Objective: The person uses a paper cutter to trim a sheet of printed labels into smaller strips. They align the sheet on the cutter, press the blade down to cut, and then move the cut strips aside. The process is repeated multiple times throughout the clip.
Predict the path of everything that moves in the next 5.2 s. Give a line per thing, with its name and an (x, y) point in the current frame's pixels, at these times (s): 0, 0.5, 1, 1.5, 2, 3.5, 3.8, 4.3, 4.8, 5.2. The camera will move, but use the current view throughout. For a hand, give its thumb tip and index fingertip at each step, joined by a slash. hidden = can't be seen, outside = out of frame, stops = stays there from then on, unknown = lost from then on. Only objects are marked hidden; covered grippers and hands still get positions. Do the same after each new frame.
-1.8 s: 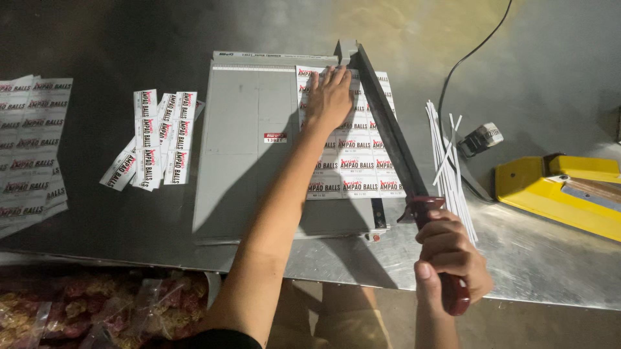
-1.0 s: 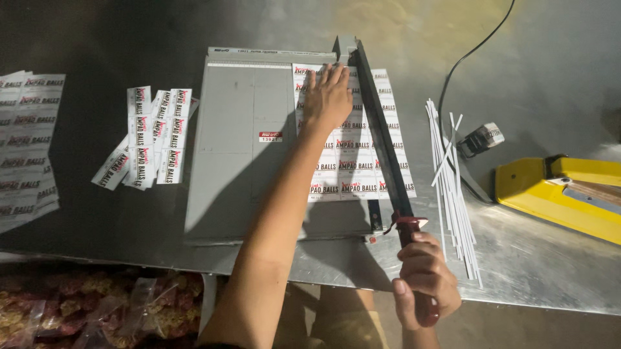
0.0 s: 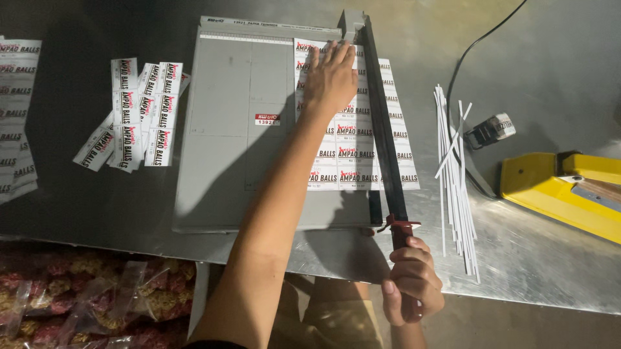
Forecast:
paper cutter blade arm with red handle: (389, 170) (387, 170) (390, 173) (467, 163) (462, 167) (413, 167) (409, 167) (404, 172) (402, 169) (398, 169)
printed label sheet: (352, 116) (350, 117) (356, 120) (381, 138) (404, 117) (394, 114) stops
left hand: (355, 69)/(350, 45) (352, 71)/(347, 48) (352, 71)/(336, 43) (362, 91)/(354, 59) (377, 65)/(373, 35) (366, 69)/(362, 40) (365, 67)/(361, 41) (375, 110)/(358, 78) stops
right hand: (385, 278)/(395, 281) (382, 277)/(391, 281) (382, 281)/(394, 288) (515, 256)/(530, 261) (500, 269)/(505, 265) (417, 276)/(426, 277) (409, 276)/(418, 279) (401, 283)/(410, 286) (396, 281)/(409, 284) (391, 280)/(406, 288)

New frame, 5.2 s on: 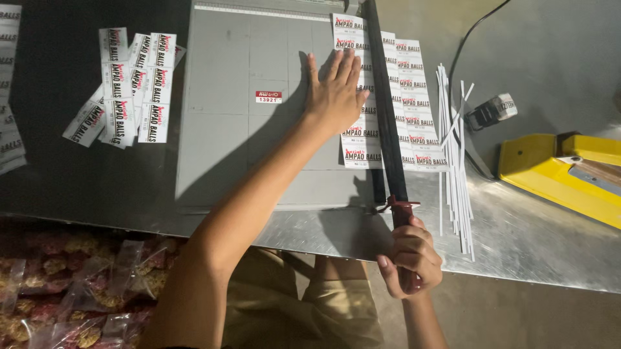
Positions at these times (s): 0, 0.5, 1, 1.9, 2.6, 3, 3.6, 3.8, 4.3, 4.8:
paper cutter blade arm with red handle: (390, 145) (390, 146) (447, 119) (482, 103) (466, 99) (457, 105) (427, 128) (418, 132) (407, 137) (404, 137)
printed label sheet: (386, 95) (386, 96) (398, 110) (282, 61) (328, 54) (326, 48) (320, 52) stops
left hand: (366, 89)/(355, 56) (366, 93)/(355, 59) (389, 127)/(374, 82) (320, 87)/(328, 40) (383, 83)/(376, 15) (383, 77)/(372, 16) (381, 75)/(366, 26) (379, 76)/(366, 26) (374, 76)/(366, 26) (374, 75)/(361, 21)
right hand: (380, 253)/(394, 261) (379, 253)/(395, 258) (472, 174)/(491, 201) (525, 180)/(535, 191) (499, 207)/(504, 212) (479, 212)/(490, 215) (437, 237)/(445, 239) (420, 241)/(429, 245) (402, 247)/(410, 250) (398, 249)/(406, 254)

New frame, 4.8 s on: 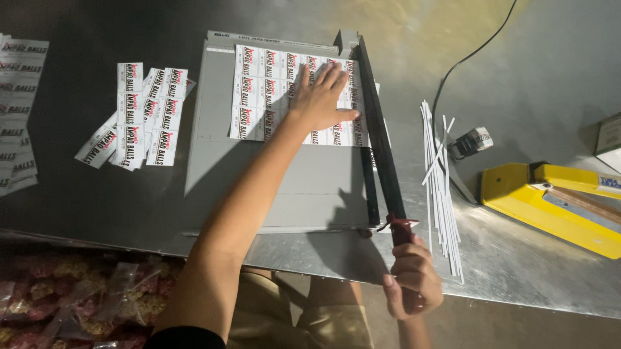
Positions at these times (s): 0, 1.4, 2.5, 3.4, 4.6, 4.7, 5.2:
paper cutter blade arm with red handle: (387, 170) (444, 153) (398, 159) (433, 154) (448, 149) (447, 150) (435, 152)
printed label sheet: (306, 97) (338, 92) (323, 96) (328, 97) (351, 99) stops
left hand: (357, 116)/(344, 71) (362, 83)/(352, 53) (349, 88)/(337, 59) (354, 84)/(346, 56) (365, 85)/(357, 56) (364, 84)/(357, 56) (352, 89)/(353, 57)
right hand: (387, 273)/(394, 277) (479, 236)/(480, 241) (400, 253)/(410, 260) (465, 238)/(463, 242) (483, 228)/(483, 233) (478, 229)/(480, 233) (457, 239)/(463, 242)

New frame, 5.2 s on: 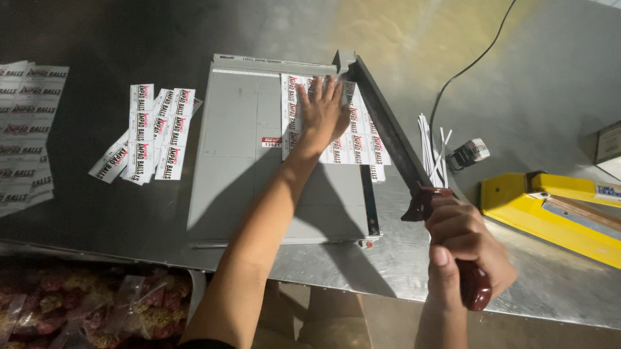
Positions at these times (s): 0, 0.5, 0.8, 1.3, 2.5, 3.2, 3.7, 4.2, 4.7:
paper cutter blade arm with red handle: (408, 167) (386, 174) (382, 175) (375, 174) (416, 153) (404, 163) (388, 168) (383, 173) (425, 152)
printed label sheet: (334, 119) (325, 121) (322, 122) (318, 120) (344, 118) (341, 117) (337, 119) (333, 120) (349, 125)
left hand: (339, 109)/(339, 80) (339, 107)/(332, 83) (338, 108)/(330, 84) (334, 107)/(326, 84) (348, 106)/(340, 83) (347, 106)/(338, 83) (343, 110)/(335, 86) (342, 112)/(334, 89) (335, 103)/(326, 82)
right hand: (431, 246)/(439, 249) (392, 265)/(402, 268) (387, 268)/(396, 271) (375, 270)/(387, 275) (454, 218)/(459, 222) (431, 245)/(435, 248) (401, 263)/(407, 262) (389, 266)/(397, 270) (472, 217)/(476, 221)

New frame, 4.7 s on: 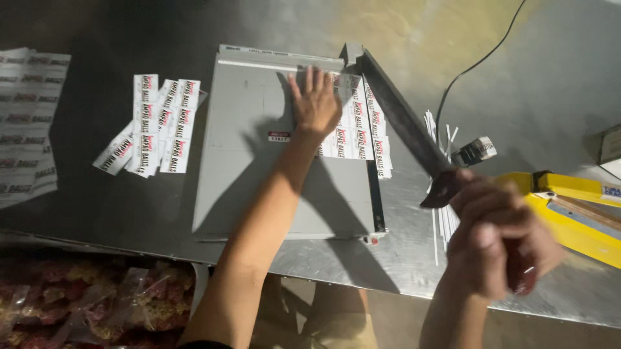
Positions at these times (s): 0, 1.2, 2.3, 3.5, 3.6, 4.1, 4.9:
paper cutter blade arm with red handle: (432, 157) (418, 165) (384, 170) (416, 158) (414, 161) (408, 166) (388, 168)
printed label sheet: (349, 116) (351, 112) (340, 116) (362, 117) (364, 118) (363, 118) (352, 117)
left hand: (335, 93)/(326, 69) (341, 92)/(340, 69) (343, 103)/(330, 76) (354, 125)/(345, 80) (354, 125)/(342, 79) (350, 122)/(342, 80) (342, 123)/(340, 79)
right hand: (481, 232)/(483, 234) (460, 259)/(455, 258) (395, 267)/(401, 267) (457, 235)/(453, 235) (449, 243)/(447, 241) (436, 255)/(436, 251) (390, 262)/(401, 266)

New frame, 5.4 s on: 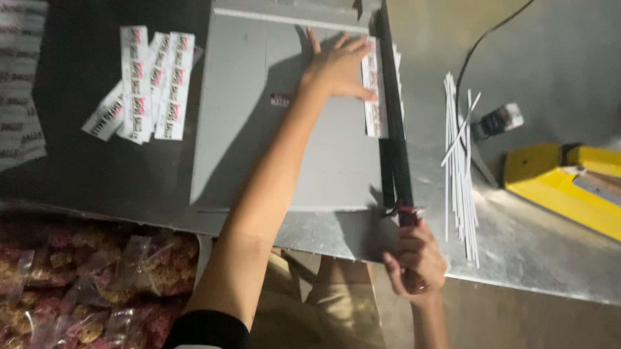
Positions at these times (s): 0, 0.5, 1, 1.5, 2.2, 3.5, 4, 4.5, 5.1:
paper cutter blade arm with red handle: (399, 150) (404, 146) (410, 120) (412, 121) (411, 137) (510, 80) (490, 100) (487, 108) (449, 126)
printed label sheet: (375, 88) (247, 67) (174, 83) stops
printed label sheet: (16, 80) (16, 80) (16, 80) outside hidden (360, 119) (384, 94) (380, 92) (378, 94)
left hand: (370, 104)/(368, 45) (239, 86)/(233, 30) outside outside outside (372, 89)/(371, 57) (388, 54)/(387, 21) (386, 52)/(387, 21) (381, 57)/(382, 28)
right hand: (388, 251)/(400, 257) (397, 248)/(409, 251) (411, 225)/(417, 224) (410, 229)/(414, 225) (411, 232)/(420, 235) (593, 134)/(593, 160) (546, 190)/(560, 199) (532, 202)/(545, 210) (456, 242)/(471, 244)

